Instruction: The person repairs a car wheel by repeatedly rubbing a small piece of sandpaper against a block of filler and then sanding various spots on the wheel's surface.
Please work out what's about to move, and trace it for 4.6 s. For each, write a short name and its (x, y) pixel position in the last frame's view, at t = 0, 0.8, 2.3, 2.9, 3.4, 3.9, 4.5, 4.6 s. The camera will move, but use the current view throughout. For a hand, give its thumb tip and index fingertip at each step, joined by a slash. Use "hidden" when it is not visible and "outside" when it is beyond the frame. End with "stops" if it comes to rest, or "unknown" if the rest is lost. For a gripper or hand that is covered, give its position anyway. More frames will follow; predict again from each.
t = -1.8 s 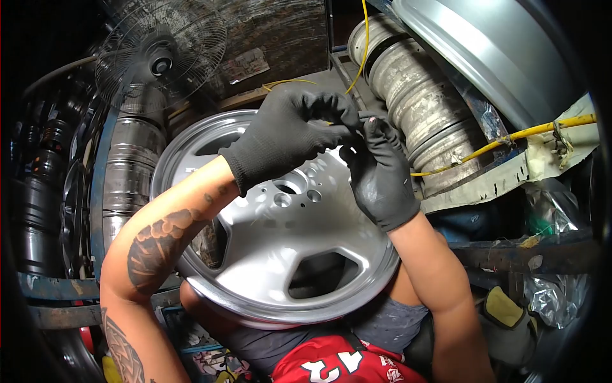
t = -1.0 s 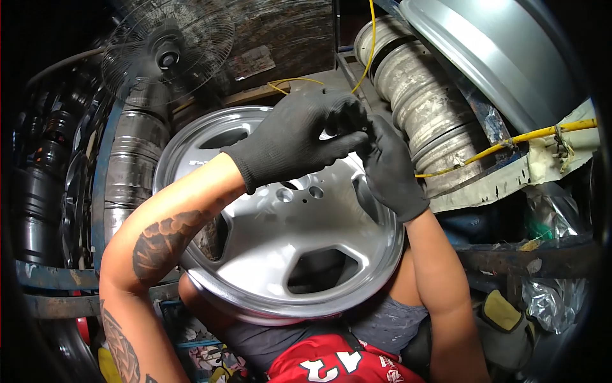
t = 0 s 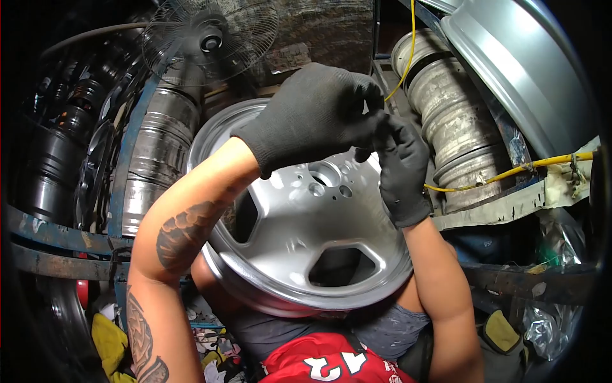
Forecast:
silver alloy car wheel: (304, 206) (290, 199) (281, 189) stops
small folded dark sandpaper: (381, 119) (329, 188) (316, 188) (314, 187) (317, 187) (317, 187) (312, 188) (317, 187)
left hand: (373, 122)/(366, 109) (203, 157)/(196, 165) (180, 152)/(194, 168) (180, 158)/(190, 172) (187, 160)/(191, 174) (203, 172)/(194, 168) (209, 179)/(199, 163) (199, 172)/(197, 164)
right hand: (375, 131)/(365, 121) (337, 193)/(336, 180) (327, 197)/(316, 187) (329, 195)/(317, 186) (333, 195)/(322, 188) (328, 195)/(319, 187) stops

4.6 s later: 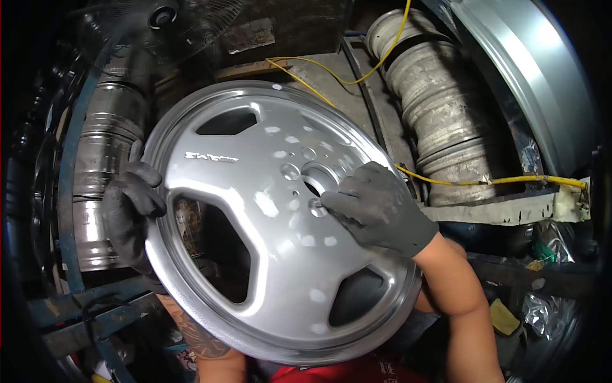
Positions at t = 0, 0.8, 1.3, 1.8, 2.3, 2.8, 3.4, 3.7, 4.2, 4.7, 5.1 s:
small folded dark sandpaper: (320, 204) (319, 204) (319, 205) (320, 205) (317, 206) (317, 206) (323, 206) (322, 206) (333, 284) (334, 288) (358, 270)
small pale filler block: hidden hidden hidden hidden hidden hidden hidden (353, 175) (354, 201) (354, 234) (363, 242)
left hand: (156, 219)/(150, 202) (122, 201)/(149, 213) (126, 196)/(147, 212) (147, 215)/(150, 215) (151, 207)/(156, 209) (143, 206)/(152, 205) (120, 204)/(152, 216) (241, 307)/(218, 261) (306, 303)/(288, 300) (312, 306)/(293, 307) (326, 311)/(304, 304)
right hand: (334, 213)/(325, 204) (339, 208)/(330, 200) (333, 211)/(326, 201) (332, 208)/(329, 201) (334, 211)/(327, 201) (336, 215)/(325, 204) (340, 206)/(332, 198) (332, 212)/(327, 195) (328, 295)/(320, 267) (337, 298)/(330, 271) (365, 264)/(363, 249)

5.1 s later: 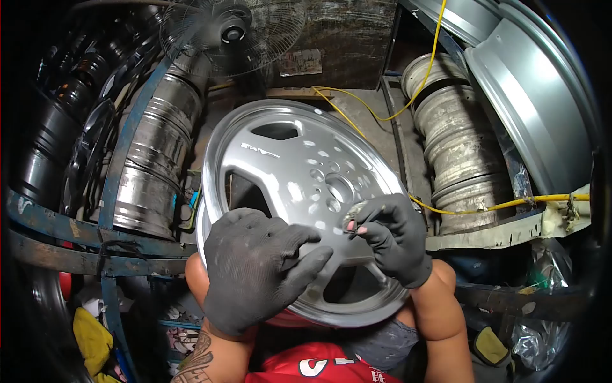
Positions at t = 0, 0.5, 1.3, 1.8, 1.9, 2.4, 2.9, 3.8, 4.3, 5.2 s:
silver alloy car wheel: (309, 209) (309, 209) (302, 210) (301, 210) (300, 210) (300, 209) (298, 211) (295, 208) (289, 207) (290, 198)
small folded dark sandpaper: (350, 233) (325, 250) (332, 200) (332, 199) (334, 200) (332, 201) (330, 200) (330, 201) (334, 206) (336, 200)
small pale filler block: (356, 212) (343, 228) hidden hidden hidden hidden hidden hidden hidden hidden
left hand: (321, 254)/(307, 245) (315, 257)/(300, 247) (228, 200)/(235, 205) (221, 196)/(232, 210) (220, 193)/(232, 209) (223, 195)/(232, 211) (221, 201)/(225, 215) (237, 205)/(226, 219) (235, 223)/(215, 235) (236, 222)/(221, 227)
right hand: (355, 229)/(356, 218) (327, 259)/(319, 240) (346, 210)/(339, 197) (347, 208)/(338, 196) (347, 209)/(338, 197) (345, 208)/(336, 200) (344, 208)/(335, 197) (342, 208)/(335, 198) (347, 213)/(338, 201) (348, 206)/(340, 192)

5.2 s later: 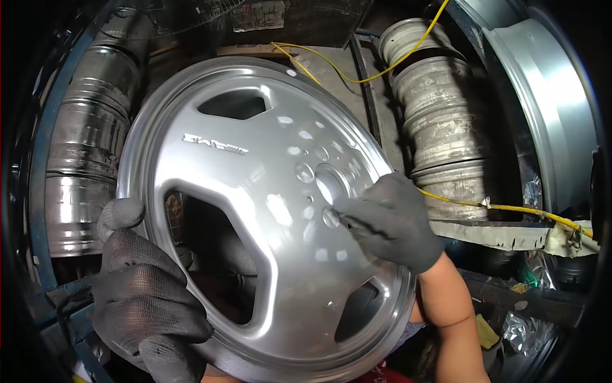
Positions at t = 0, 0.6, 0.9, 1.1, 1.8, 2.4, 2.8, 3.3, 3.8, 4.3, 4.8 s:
silver alloy car wheel: (270, 216) (272, 216) (270, 216) (271, 216) (270, 216) (274, 217) (272, 219) (296, 230) (310, 230) stops
small folded dark sandpaper: (338, 214) hidden hidden hidden hidden (335, 214) (333, 217) (335, 260) (341, 327) (345, 321) (345, 322)
small pale filler block: hidden hidden hidden hidden hidden (355, 193) (357, 197) (365, 230) (376, 284) hidden hidden
left hand: (214, 327)/(190, 332) (190, 320)/(190, 333) (172, 331)/(184, 333) (180, 328)/(192, 334) (169, 323)/(184, 334) (225, 346)/(182, 336) (223, 324)/(200, 332) (310, 349)/(319, 314) (308, 344)/(312, 345) (331, 345)/(332, 336) (328, 349)/(321, 345)
right hand: (355, 220)/(346, 204) (352, 216)/(334, 218) (355, 219)/(338, 219) (353, 217)/(332, 217) (384, 206)/(371, 190) (355, 222)/(340, 210) (353, 226)/(340, 215) (348, 260)/(332, 245) (353, 325)/(348, 305) (353, 327)/(345, 309) (358, 315)/(347, 300)

